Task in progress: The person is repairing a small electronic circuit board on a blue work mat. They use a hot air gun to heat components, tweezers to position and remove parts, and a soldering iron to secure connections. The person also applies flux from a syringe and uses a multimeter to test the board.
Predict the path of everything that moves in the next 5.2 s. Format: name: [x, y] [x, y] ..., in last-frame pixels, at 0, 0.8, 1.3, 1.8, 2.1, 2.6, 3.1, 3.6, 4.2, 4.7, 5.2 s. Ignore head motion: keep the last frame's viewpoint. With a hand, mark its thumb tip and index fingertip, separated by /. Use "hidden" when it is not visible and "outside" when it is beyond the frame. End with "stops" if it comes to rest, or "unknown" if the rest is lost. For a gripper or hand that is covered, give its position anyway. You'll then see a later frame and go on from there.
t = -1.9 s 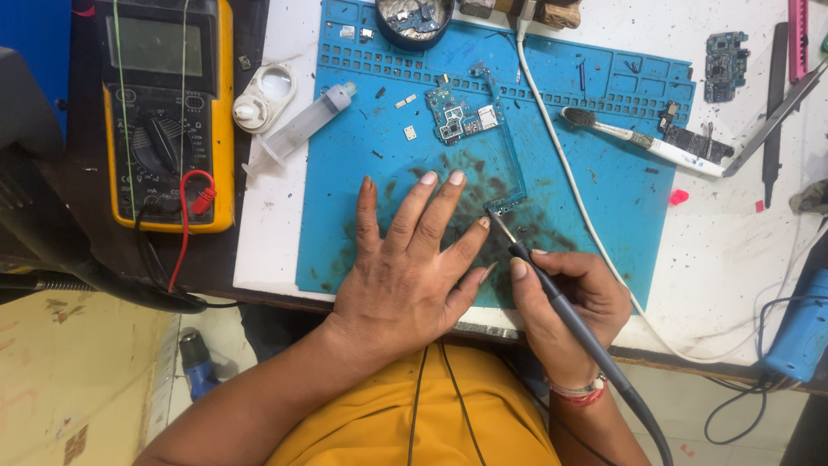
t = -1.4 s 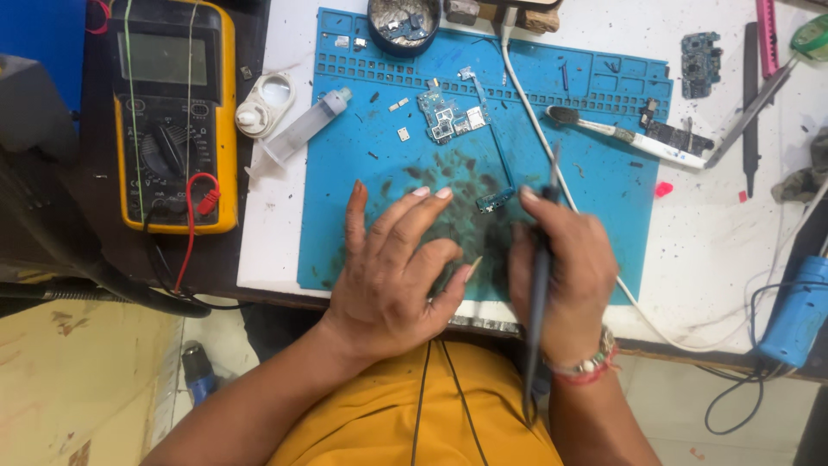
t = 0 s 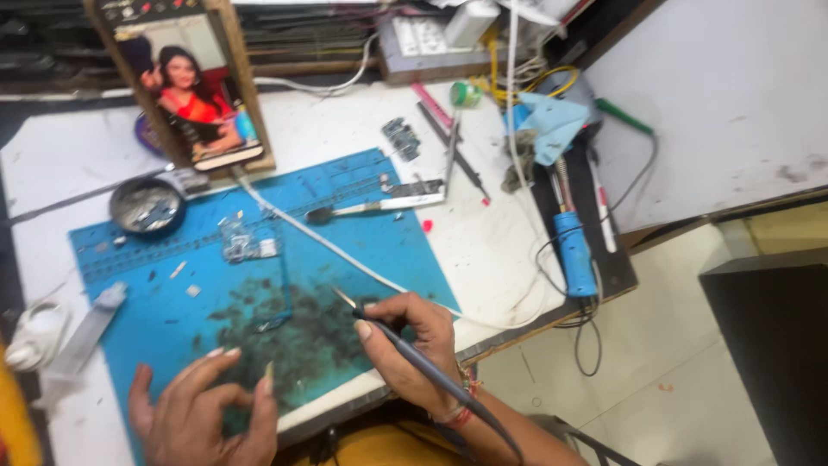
grey soldering iron: [408, 352] [355, 320] [343, 329] stops
left hand: [268, 380]/[246, 393] [275, 366]/[244, 341] [272, 361]/[243, 333] [272, 358]/[244, 332] stops
right hand: [363, 324]/[369, 313] [309, 325]/[313, 313] [297, 327]/[303, 318] stops

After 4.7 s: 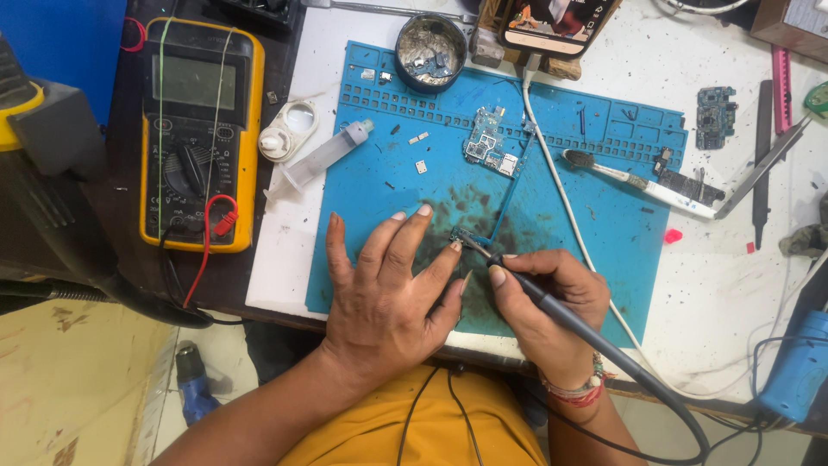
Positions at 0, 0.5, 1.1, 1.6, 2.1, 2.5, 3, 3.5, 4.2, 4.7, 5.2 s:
grey soldering iron: [547, 303] [547, 303] [547, 302] [548, 302] [578, 308] [594, 339] hidden hidden hidden hidden hidden
black and yellow hot air gun: [21, 175] [21, 175] [21, 175] [21, 175] [21, 175] [21, 175] [21, 175] [73, 177] [399, 336] [480, 367] outside
metal tweezers: [763, 168] [763, 168] [763, 168] [763, 168] [763, 168] [763, 168] [763, 168] [763, 168] [763, 168] [763, 168] [797, 157]
left hand: [462, 287]/[454, 251] [462, 288]/[454, 252] [461, 287]/[454, 253] [461, 286]/[453, 250] [454, 286]/[448, 253] [441, 333]/[409, 336] [186, 332]/[144, 338] [161, 239]/[121, 239] [324, 364]/[288, 339] [376, 429]/[357, 304] [275, 452]/[236, 391]
right hand: [501, 270]/[510, 265] [501, 270]/[509, 265] [501, 270]/[508, 262] [500, 268]/[508, 260] [531, 269]/[539, 262] [535, 284]/[558, 284] unknown

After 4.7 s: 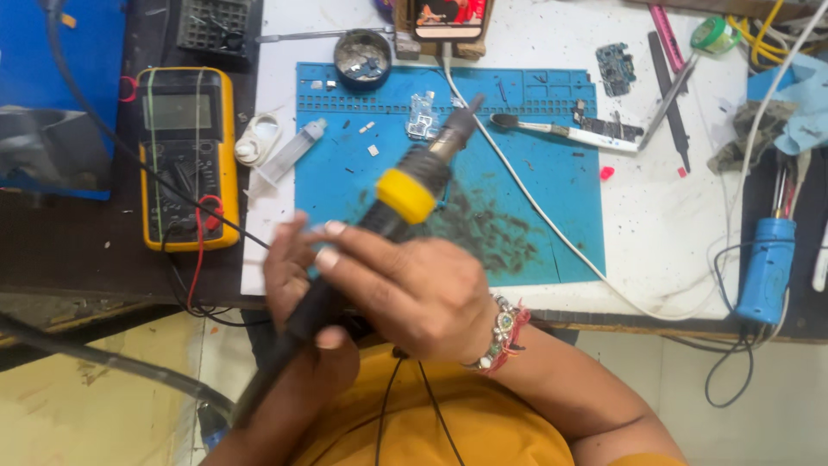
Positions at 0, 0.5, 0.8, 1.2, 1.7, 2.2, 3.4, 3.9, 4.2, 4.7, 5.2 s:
black and yellow hot air gun: [382, 230] [222, 257] [258, 248] [195, 290] [118, 301] [102, 282] [165, 192] [263, 91] [251, 86] [243, 91] [248, 99]
metal tweezers: [668, 102] [662, 96] [669, 97] [753, 97] [560, 205] [443, 211] [478, 216] stops
left hand: [329, 335]/[306, 249] [216, 274]/[190, 255] [320, 205]/[298, 226] [227, 298]/[220, 301] [157, 323]/[165, 329] [175, 308]/[172, 325] [163, 148]/[184, 183] [307, 48]/[295, 92] [288, 59]/[284, 99] [292, 62]/[287, 100] [301, 68]/[295, 106]
right hand: [364, 277]/[337, 247] [613, 135]/[633, 153] [638, 132]/[663, 142] [735, 138]/[723, 144] [510, 183]/[514, 175] [412, 201]/[420, 183] [447, 222]/[443, 205] stops

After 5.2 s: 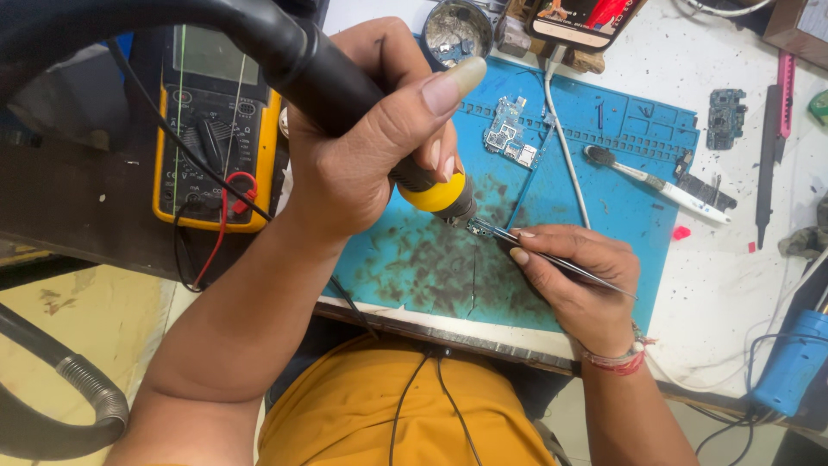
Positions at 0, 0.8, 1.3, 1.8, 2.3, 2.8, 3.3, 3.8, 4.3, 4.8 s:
black and yellow hot air gun: [382, 136] [384, 134] [383, 136] [383, 135] [385, 134] [386, 134] [383, 132] [376, 142] outside outside
metal tweezers: [554, 259] [557, 260] [559, 261] [559, 261] [560, 259] [560, 259] [560, 258] [564, 254] [575, 267] [576, 270]
left hand: [451, 85]/[422, 130] [454, 88]/[425, 126] [455, 88]/[421, 129] [456, 84]/[418, 130] [456, 84]/[421, 129] [458, 83]/[420, 128] [450, 80]/[416, 130] [411, 92]/[397, 133] outside/[78, 297] outside/[75, 188]
right hand: [521, 255]/[525, 238] [522, 256]/[525, 238] [522, 256]/[527, 238] [523, 256]/[526, 239] [522, 255]/[528, 237] [521, 255]/[527, 236] [521, 253]/[527, 235] [526, 250]/[534, 234] [538, 257]/[543, 241] [536, 264]/[540, 246]

